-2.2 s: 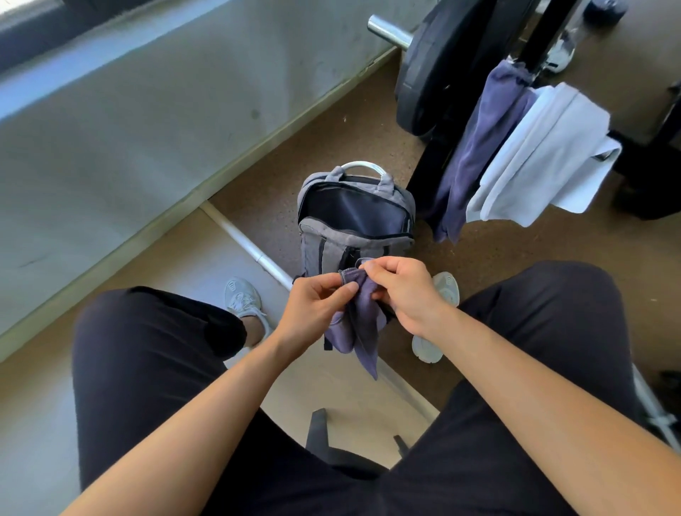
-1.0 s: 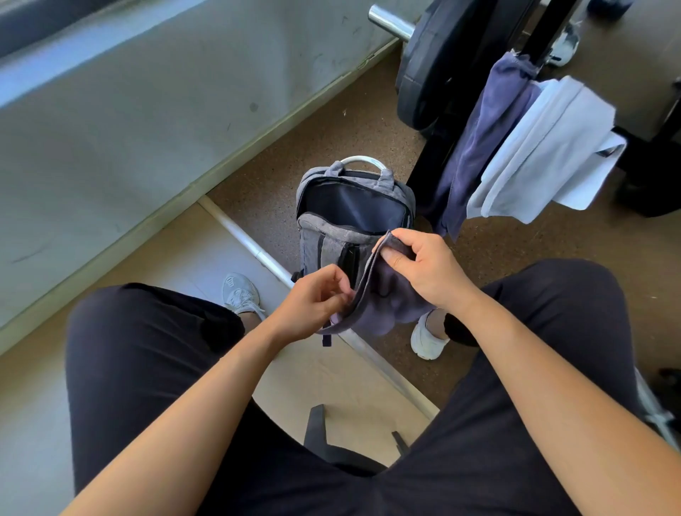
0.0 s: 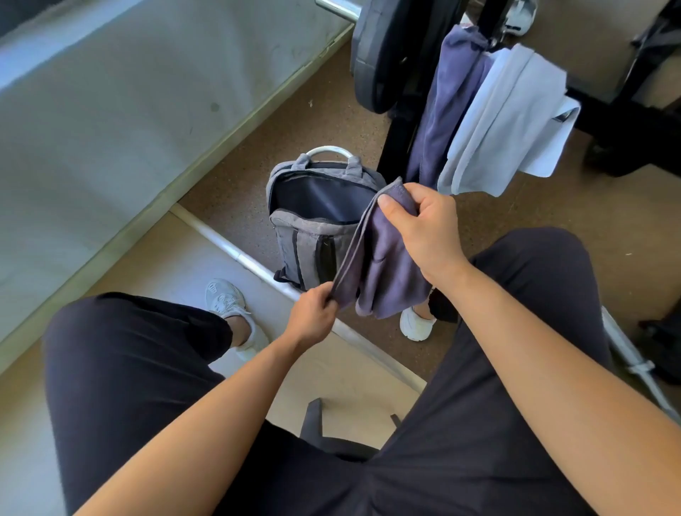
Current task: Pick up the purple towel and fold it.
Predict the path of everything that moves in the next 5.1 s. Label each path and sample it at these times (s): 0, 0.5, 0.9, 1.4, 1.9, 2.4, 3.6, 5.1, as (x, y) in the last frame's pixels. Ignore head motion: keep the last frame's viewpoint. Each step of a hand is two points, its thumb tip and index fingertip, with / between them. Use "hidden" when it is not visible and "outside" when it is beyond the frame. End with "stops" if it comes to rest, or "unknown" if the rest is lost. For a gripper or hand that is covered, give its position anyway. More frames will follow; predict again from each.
purple towel: (383, 259) (322, 253) (312, 283) (322, 273) (312, 305) (324, 272) (303, 267) (317, 255)
left hand: (328, 303)/(338, 304) (245, 239)/(247, 243) (235, 247)/(233, 259) (295, 272)/(285, 286) (313, 268)/(318, 278) (281, 272)/(270, 240) (240, 214)/(274, 221) (294, 277)/(275, 225)
right hand: (385, 197)/(398, 219) (401, 216)/(404, 231) (389, 229)/(394, 243) (340, 250)/(357, 268) (319, 292)/(316, 280) (336, 252)/(328, 247) (326, 268)/(321, 269) (342, 267)/(337, 212)

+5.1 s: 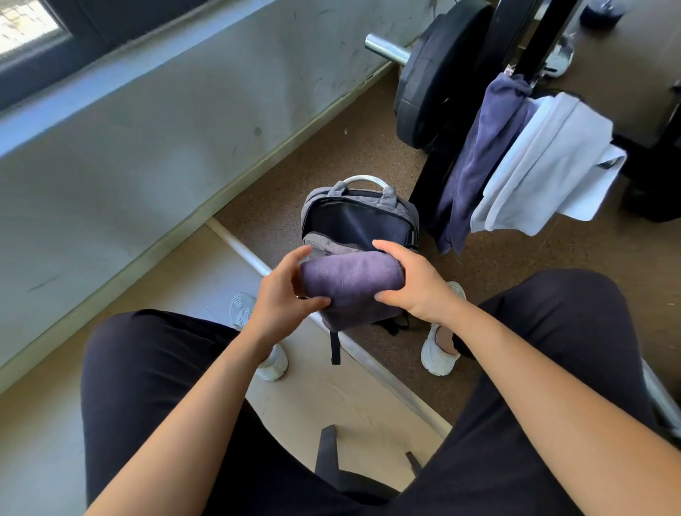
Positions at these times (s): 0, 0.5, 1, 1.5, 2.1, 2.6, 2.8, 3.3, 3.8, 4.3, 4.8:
purple towel: (351, 283) (359, 300) (357, 285) (347, 269) (342, 272) (345, 283) (345, 279) (390, 219) (367, 228) (363, 268) (357, 277)
gray backpack: (359, 226) (359, 226) (359, 226) (359, 226) (359, 226) (359, 226) (359, 226) (359, 226) (328, 208) (339, 222) (342, 226)
left hand: (327, 302)/(313, 250) (325, 276)/(331, 279) (338, 291)/(340, 283) (323, 281)/(326, 255) (310, 283)/(324, 272) (332, 294)/(321, 273) (335, 295)/(321, 265) (349, 235)/(342, 222) (332, 270)/(333, 254) (340, 293)/(347, 226) (343, 290)/(344, 220)
right hand: (376, 296)/(374, 242) (373, 270)/(373, 269) (378, 252)/(365, 255) (367, 275)/(359, 263) (385, 269)/(371, 255) (368, 289)/(374, 278) (376, 287)/(373, 271) (421, 228)/(415, 212) (393, 234)/(386, 221) (385, 274)/(379, 264) (378, 272)/(384, 268)

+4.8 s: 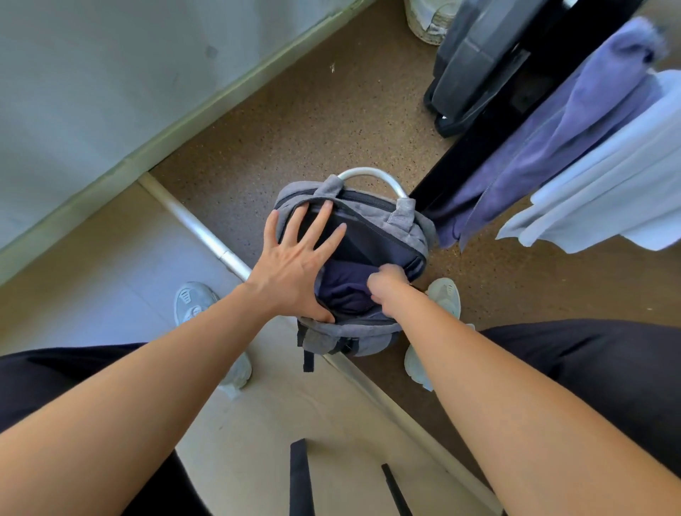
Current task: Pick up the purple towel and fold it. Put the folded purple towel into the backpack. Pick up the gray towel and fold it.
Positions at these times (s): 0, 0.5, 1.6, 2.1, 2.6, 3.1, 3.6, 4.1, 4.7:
purple towel: (347, 287) (378, 272) hidden hidden hidden hidden hidden hidden hidden
gray towel: (606, 186) (606, 186) (606, 167) (587, 117) (541, 108) (466, 169) (426, 246) (424, 260) (426, 270)
pale blue towel: (654, 229) (654, 229) (654, 229) (658, 172) (573, 166) (595, 171) (634, 90) (565, 146) (626, 101)
gray backpack: (353, 261) (375, 249) (491, 312) stops
left hand: (334, 320)/(341, 220) (360, 258)/(360, 240) (677, 131)/(644, 152) outside/(665, 43) (604, 77)/(603, 89) (426, 143)/(438, 165) (505, 169)/(492, 196) (487, 195)/(499, 226) (504, 194)/(487, 225)
right hand: (375, 283)/(380, 273) (438, 264)/(428, 258) outside (643, 178)/outside (629, 190)/(666, 152) (626, 168)/outside outside (664, 116)/(657, 106) outside

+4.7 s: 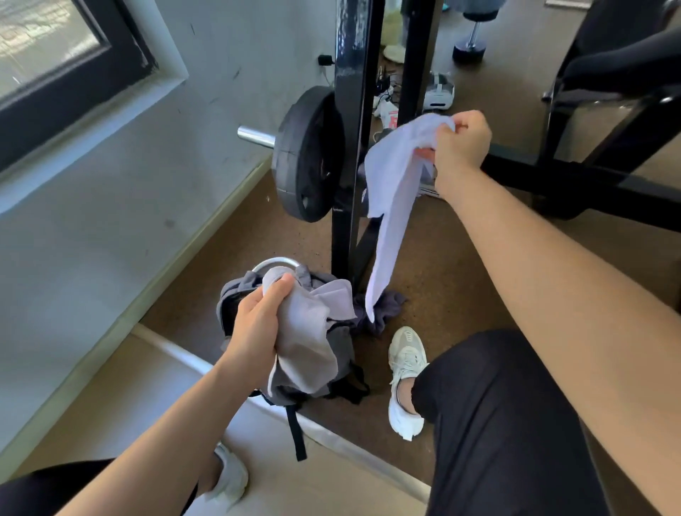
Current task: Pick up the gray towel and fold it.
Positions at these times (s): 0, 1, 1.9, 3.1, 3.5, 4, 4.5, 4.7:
gray towel: (305, 330) (274, 352) (269, 416) (310, 375) (285, 431) (273, 399) (276, 415) (270, 400)
pale blue towel: (397, 181) (393, 212) stops
left hand: (292, 273)/(304, 290) (269, 298)/(292, 313) (200, 390)/(220, 390) (192, 387)/(200, 392) (274, 402)/(278, 378) (247, 402)/(257, 382) (254, 398)/(260, 395) (232, 399)/(246, 395)
right hand: (449, 131)/(447, 127) (298, 314)/(291, 313) (280, 489)/(272, 460) (342, 332)/(362, 346) (255, 401)/(301, 393) (269, 365)/(312, 379) (267, 375)/(306, 385) (273, 366)/(311, 381)

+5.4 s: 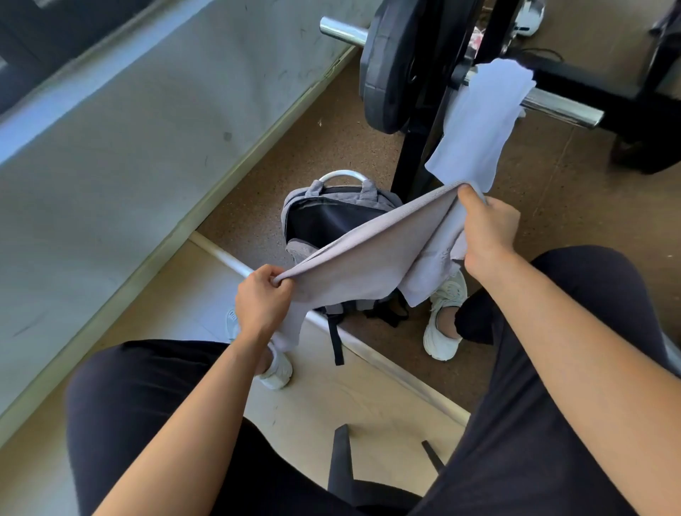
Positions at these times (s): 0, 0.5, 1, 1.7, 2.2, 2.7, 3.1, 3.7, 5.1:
gray towel: (372, 255) (367, 279) (361, 333) (353, 301) (357, 298) (348, 300) (347, 303) (350, 307) (365, 291)
left hand: (280, 281)/(288, 280) (309, 295)/(300, 306) (343, 284)/(323, 305) (309, 294)/(322, 290) (315, 258)/(320, 270) (336, 272)/(346, 268) (337, 267)/(355, 277) (342, 265)/(360, 275) (363, 288)/(352, 293)
right hand: (462, 188)/(479, 215) (416, 222)/(418, 232) (365, 295)/(358, 293) (379, 267)/(393, 273) (383, 267)/(370, 257) (360, 277)/(343, 255) (343, 276)/(350, 271) (347, 259)/(350, 255) (368, 247)/(370, 251)

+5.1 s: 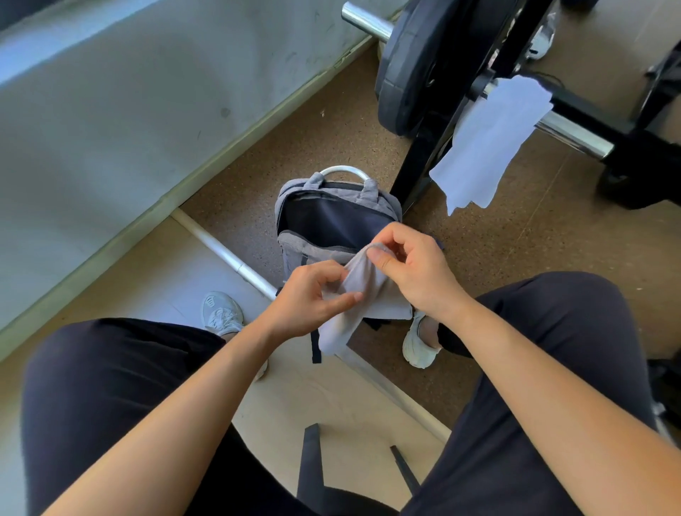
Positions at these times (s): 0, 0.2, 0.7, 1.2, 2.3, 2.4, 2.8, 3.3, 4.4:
gray towel: (362, 296) (377, 280) (391, 272) (375, 267) (329, 286) (323, 290) (325, 274) (336, 291) (333, 284)
left hand: (360, 293)/(346, 296) (346, 304)/(311, 306) (321, 312)/(308, 318) (295, 263)/(299, 267) (234, 261)/(247, 255) (232, 259)/(246, 253) (244, 253)/(245, 274) (312, 260)/(301, 282) (271, 259)/(269, 265)
right hand: (370, 251)/(372, 256) (409, 218)/(406, 225) (446, 207)/(441, 209) (470, 212)/(464, 213) (410, 258)/(404, 260) (403, 287)/(400, 291) (406, 250)/(402, 253) (361, 267)/(361, 271) (388, 249)/(393, 261)

